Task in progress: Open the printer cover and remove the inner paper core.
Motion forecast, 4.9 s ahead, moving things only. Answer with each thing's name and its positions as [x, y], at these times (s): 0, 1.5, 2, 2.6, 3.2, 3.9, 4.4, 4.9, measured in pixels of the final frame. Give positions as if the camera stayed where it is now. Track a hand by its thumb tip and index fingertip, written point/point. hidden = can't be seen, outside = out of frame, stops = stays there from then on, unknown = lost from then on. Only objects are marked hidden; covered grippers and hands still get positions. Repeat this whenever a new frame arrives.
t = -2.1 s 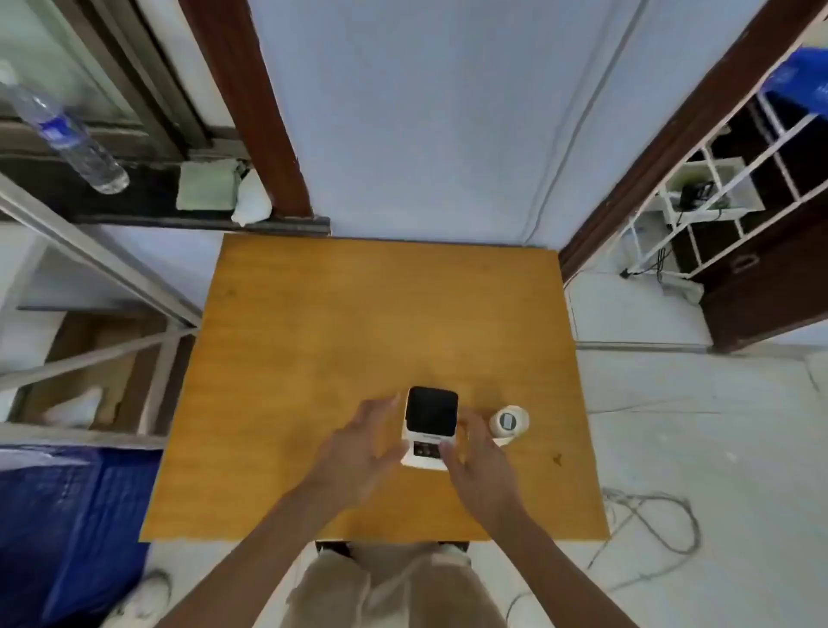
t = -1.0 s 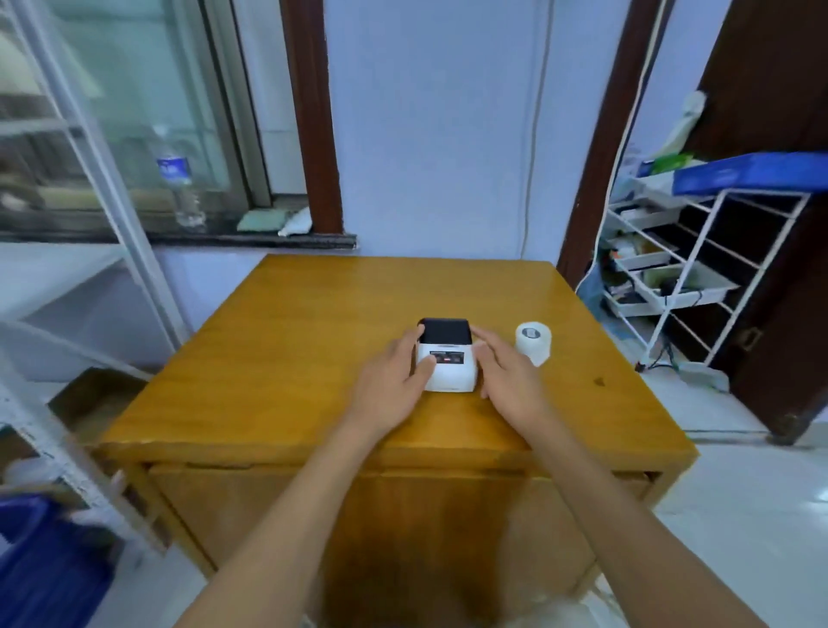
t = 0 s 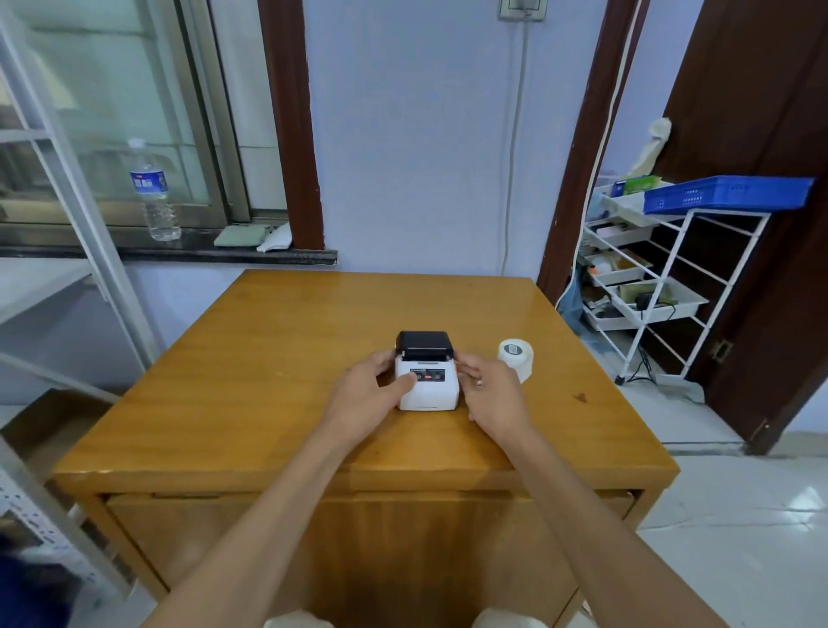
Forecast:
small white paper core: hidden hidden [422, 352] [422, 352] [422, 352] [423, 363] [563, 337] [558, 379]
left hand: [408, 374]/[394, 346] [410, 374]/[396, 355] [413, 372]/[393, 350] [413, 378]/[398, 357] [415, 376]/[418, 354] [422, 375]/[405, 369] [420, 371]/[420, 360] [420, 370]/[426, 348]
right hand: [467, 374]/[453, 346] [455, 349]/[441, 336] [454, 311]/[439, 316] [451, 296]/[444, 303] [461, 304]/[459, 306] [431, 365]/[438, 359] [560, 338]/[569, 338] [550, 393]/[558, 383]

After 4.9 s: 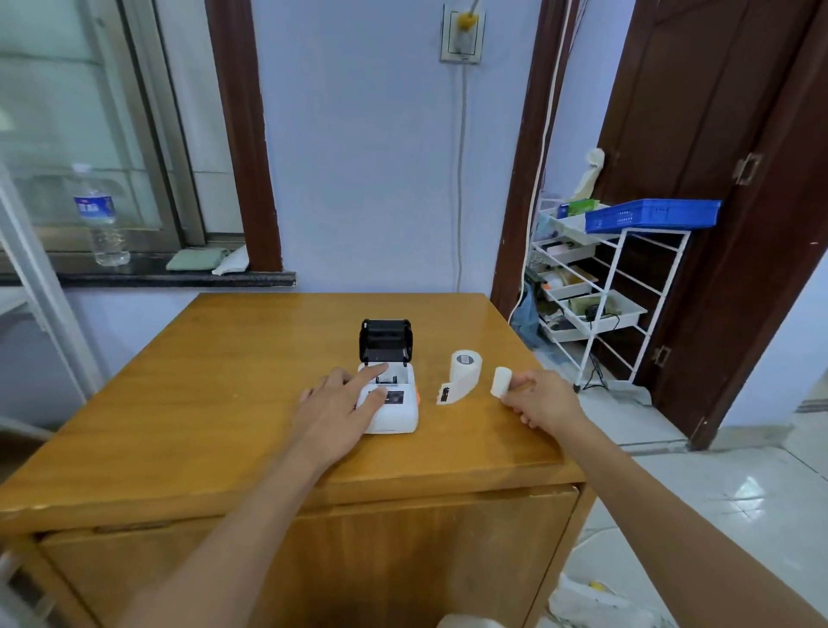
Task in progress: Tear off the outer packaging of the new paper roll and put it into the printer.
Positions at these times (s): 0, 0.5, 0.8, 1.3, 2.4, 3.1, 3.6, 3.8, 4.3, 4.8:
white label paper roll: [464, 370] [464, 370] [453, 369] [411, 373] [360, 476] [412, 489] [440, 525] [430, 506] [421, 523] [392, 501]
left hand: [375, 382]/[381, 362] [376, 382]/[381, 362] [377, 384]/[370, 355] [376, 378]/[359, 349] [386, 440]/[396, 434] [427, 430]/[449, 426] [444, 457]/[464, 443] [431, 435]/[445, 425] [423, 459]/[439, 460] [378, 440]/[410, 440]
right hand: [501, 399]/[508, 389] [466, 349]/[484, 344] [453, 369]/[467, 361] [425, 386]/[431, 349] [458, 450]/[457, 462] [456, 430]/[435, 399] [429, 496]/[420, 439] [414, 470]/[415, 428] [401, 500]/[397, 463] [425, 483]/[397, 434]

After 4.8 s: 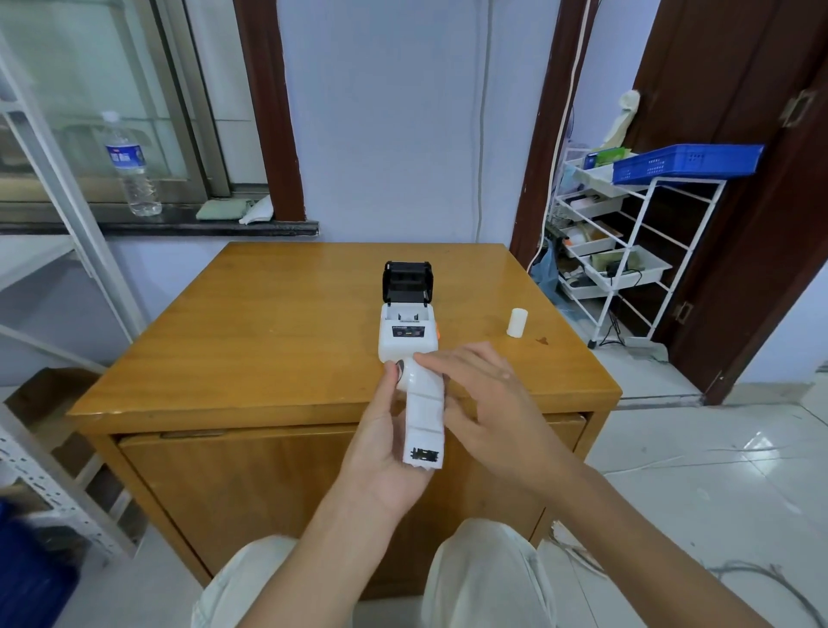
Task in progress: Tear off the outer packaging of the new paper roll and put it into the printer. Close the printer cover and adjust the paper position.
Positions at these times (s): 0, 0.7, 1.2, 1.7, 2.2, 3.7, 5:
white label paper roll: [420, 381] [458, 286] [413, 300] [410, 313] [398, 312] [398, 318] [399, 321]
left hand: [403, 360]/[432, 363] [364, 317]/[371, 309] [386, 316]/[402, 312] [381, 309]/[385, 318] [379, 313]/[382, 319] [387, 316]/[373, 302] [398, 329]/[365, 302]
right hand: [445, 397]/[420, 355] [447, 288]/[447, 287] [414, 304]/[411, 300] [417, 319]/[406, 312] [410, 303]/[395, 311] [419, 338]/[405, 322] [400, 297]/[403, 294]

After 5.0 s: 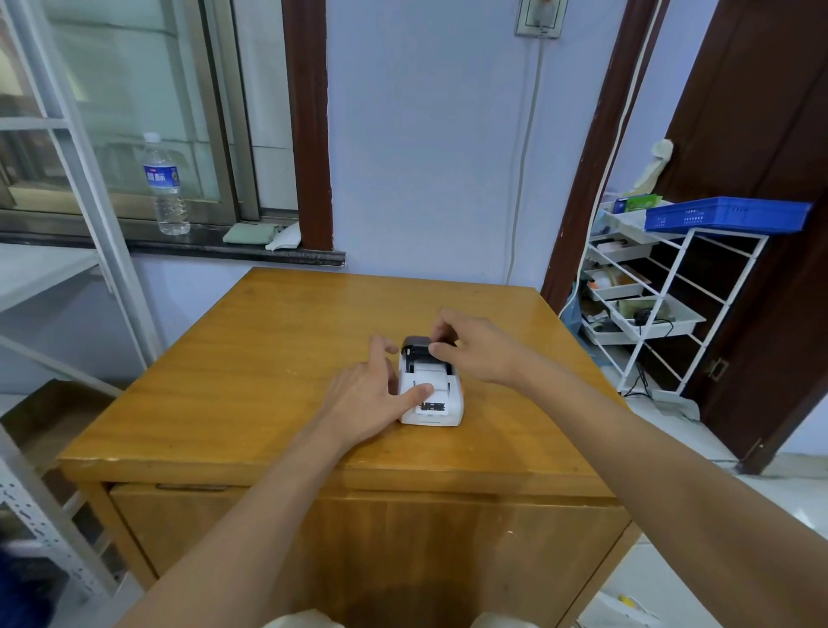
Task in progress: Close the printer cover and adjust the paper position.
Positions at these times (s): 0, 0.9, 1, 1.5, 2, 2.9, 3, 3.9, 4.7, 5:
left hand: [429, 383]/[393, 349] [396, 375]/[403, 349] [401, 378]/[403, 348] [408, 384]/[405, 350] [416, 375]/[402, 336] [417, 382]/[404, 340] [419, 381]/[405, 338] [417, 381]/[400, 344] stops
right hand: [433, 348]/[436, 344] [424, 365]/[419, 351] [425, 366]/[419, 354] [424, 370]/[419, 354] [419, 364]/[420, 349] [444, 374]/[446, 338] [444, 370]/[444, 337] [443, 380]/[450, 343] stops

